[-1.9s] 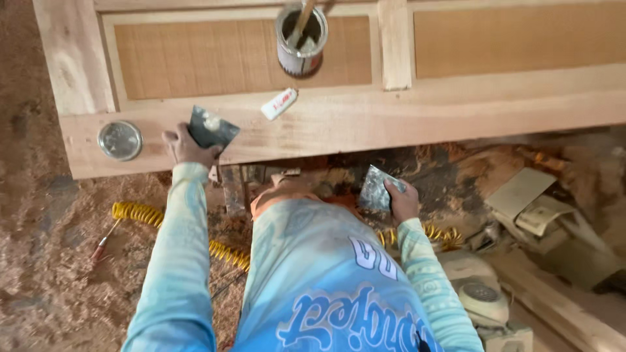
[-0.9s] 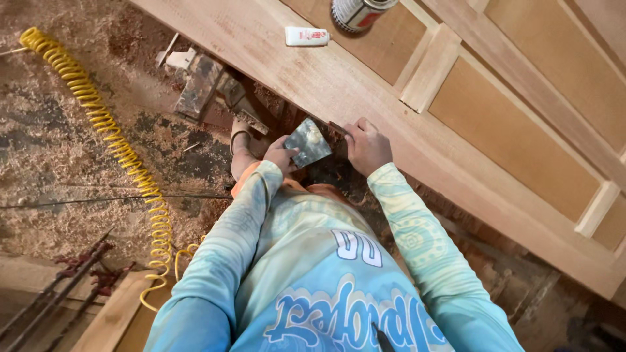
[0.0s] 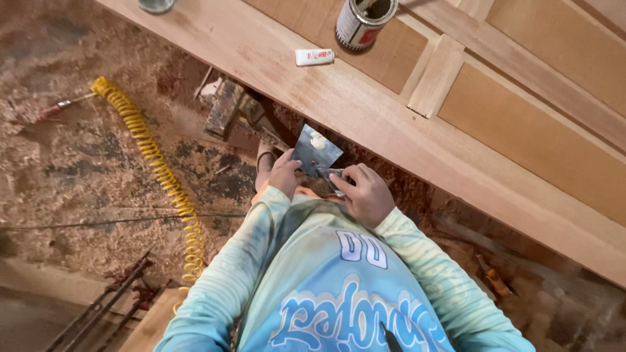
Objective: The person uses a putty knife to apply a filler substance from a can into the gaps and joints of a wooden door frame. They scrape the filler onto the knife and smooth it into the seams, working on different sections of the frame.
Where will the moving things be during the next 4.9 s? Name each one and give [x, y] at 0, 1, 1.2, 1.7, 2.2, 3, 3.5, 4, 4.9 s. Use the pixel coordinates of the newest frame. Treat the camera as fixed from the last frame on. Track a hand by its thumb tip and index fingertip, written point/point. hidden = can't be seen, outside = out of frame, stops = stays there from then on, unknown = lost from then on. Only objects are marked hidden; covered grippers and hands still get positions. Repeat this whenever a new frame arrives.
square metal putty scraper: [315, 151] [327, 150] [327, 149] [326, 150] [330, 152] [333, 156] [342, 152] [354, 163] [352, 160]
square metal putty scraper: [330, 176] [351, 166] [357, 166] [349, 168] [355, 168] [363, 171] [380, 166] [395, 159] [378, 177]
left hand: [298, 163]/[302, 150] [317, 160]/[324, 143] [318, 159]/[325, 145] [317, 150]/[327, 141] [319, 148]/[330, 143] [319, 146]/[332, 140] [324, 145]/[337, 135] [338, 152]/[348, 143] [336, 149]/[344, 136]
right hand: [331, 199]/[332, 178] [367, 187]/[355, 172] [375, 181]/[364, 165] [360, 185]/[358, 171] [363, 182]/[358, 167] [353, 192]/[366, 174] [385, 181]/[382, 167] [396, 184]/[394, 172] [387, 183]/[381, 172]

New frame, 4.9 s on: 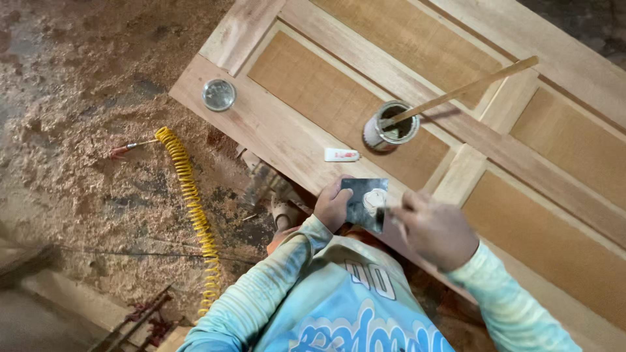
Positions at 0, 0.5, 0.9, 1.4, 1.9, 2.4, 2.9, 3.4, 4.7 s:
square metal putty scraper: [363, 202] [340, 195] [330, 200] [339, 198] [370, 215] [375, 227] [382, 231] stops
square metal putty scraper: [383, 214] [358, 200] [338, 214] [355, 209] [411, 219] [419, 224] [423, 228] [424, 225] [428, 220]
left hand: [351, 189]/[360, 180] [328, 185]/[337, 179] [322, 186]/[332, 183] [331, 183]/[342, 180] [357, 206]/[366, 197] [361, 220]/[368, 212] [369, 219]/[377, 212] stops
right hand: [391, 221]/[387, 211] [374, 223]/[363, 208] [339, 230]/[344, 216] [348, 230]/[355, 215] [413, 238]/[414, 227] [423, 246]/[419, 232] [421, 252]/[423, 236] [424, 244]/[421, 232] [427, 238]/[424, 228]

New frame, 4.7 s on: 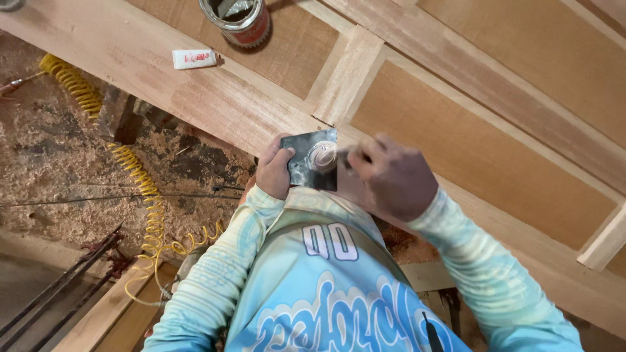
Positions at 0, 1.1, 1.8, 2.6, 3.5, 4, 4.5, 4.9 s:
square metal putty scraper: [310, 159] [304, 168] [311, 154] [291, 149] [269, 127] [280, 139] [299, 142] [270, 81]
square metal putty scraper: [349, 154] [341, 164] [357, 176] [347, 167] [331, 161] [337, 142] [313, 153] [327, 142]
left hand: [291, 150]/[298, 141] [285, 160]/[293, 148] [291, 146]/[299, 141] [271, 142]/[280, 132] [248, 123]/[254, 111] [263, 130]/[269, 122] [287, 127]/[293, 120] [253, 73]/[260, 65]
right hand: [349, 178]/[346, 166] [361, 180]/[350, 168] [364, 198]/[352, 177] [347, 169]/[351, 152] [330, 177]/[331, 161] [347, 165]/[340, 152] [331, 167]/[322, 150] [345, 156]/[336, 142]

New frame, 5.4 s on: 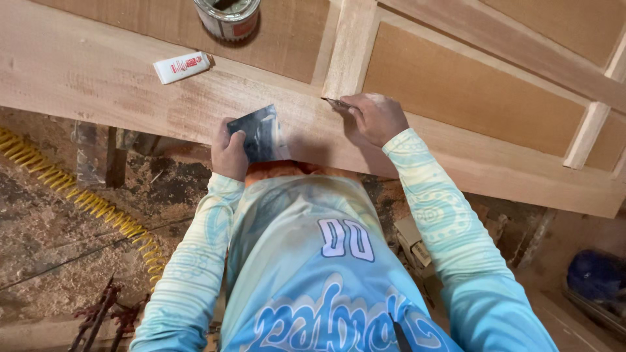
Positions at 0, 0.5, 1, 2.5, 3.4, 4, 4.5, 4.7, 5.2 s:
square metal putty scraper: [258, 135] [267, 130] [263, 138] [305, 138] [275, 132] [269, 129] [289, 123] [270, 121] [268, 122]
square metal putty scraper: [336, 104] [334, 104] [341, 118] [343, 141] [331, 112] [335, 131] [333, 144] [344, 107] [332, 122]
left hand: [241, 134]/[241, 124] [250, 129]/[252, 121] [246, 137]/[249, 127] [288, 136]/[290, 126] [252, 133]/[256, 121] [248, 128]/[250, 114] [268, 126]/[274, 120] [246, 123]/[251, 112] [248, 125]/[252, 110]
right hand: [352, 109]/[343, 100] [349, 113]/[338, 101] [337, 135]/[330, 114] [344, 152]/[347, 134] [336, 126]/[326, 109] [347, 143]/[337, 125] [346, 153]/[337, 132] [352, 120]/[350, 101] [332, 132]/[325, 114]

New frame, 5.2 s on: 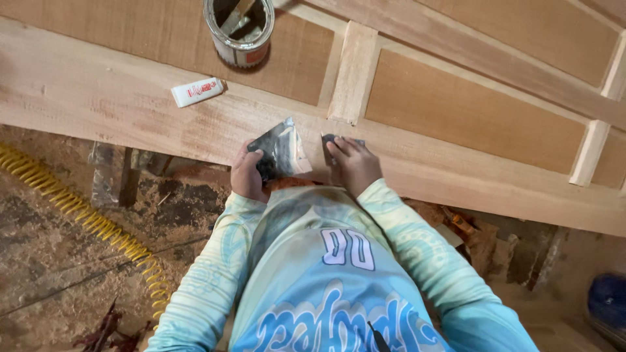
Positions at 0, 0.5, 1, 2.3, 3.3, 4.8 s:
square metal putty scraper: [279, 151] [286, 151] [302, 155] [339, 142] [294, 121] [286, 140]
square metal putty scraper: [338, 149] [342, 134] [357, 160] [403, 158] [360, 154] [351, 169]
left hand: [260, 154]/[264, 140] [265, 151]/[267, 137] [287, 148]/[292, 145] [319, 139]/[324, 128] [274, 119]/[279, 112] [268, 134]/[274, 125]
right hand: [339, 158]/[332, 142] [349, 149]/[344, 133] [370, 168]/[360, 153] [410, 169]/[406, 154] [375, 161]/[361, 147] [358, 178]/[353, 167]

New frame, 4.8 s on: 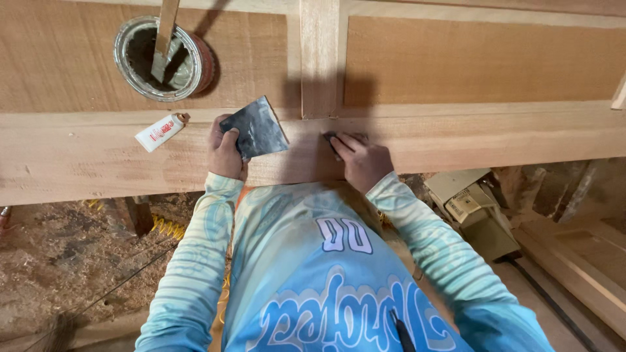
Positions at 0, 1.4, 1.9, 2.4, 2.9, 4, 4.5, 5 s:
square metal putty scraper: [255, 129] [287, 98] [261, 114] [256, 121] [291, 123] [273, 127] [311, 134] [322, 141]
square metal putty scraper: [333, 143] [363, 154] [327, 127] [328, 149] [332, 149] [343, 146] [339, 166] [335, 184]
left hand: [235, 128]/[238, 117] [261, 98]/[266, 84] [236, 116]/[242, 99] [234, 123]/[239, 106] [268, 124]/[274, 106] [249, 126]/[256, 114] [294, 123]/[298, 118] [311, 127]/[314, 125]
right hand: [342, 151]/[335, 140] [366, 159]/[358, 140] [329, 148]/[317, 123] [319, 167]/[313, 145] [336, 160]/[331, 131] [350, 152]/[345, 149] [352, 186]/[337, 174] [350, 205]/[335, 192]

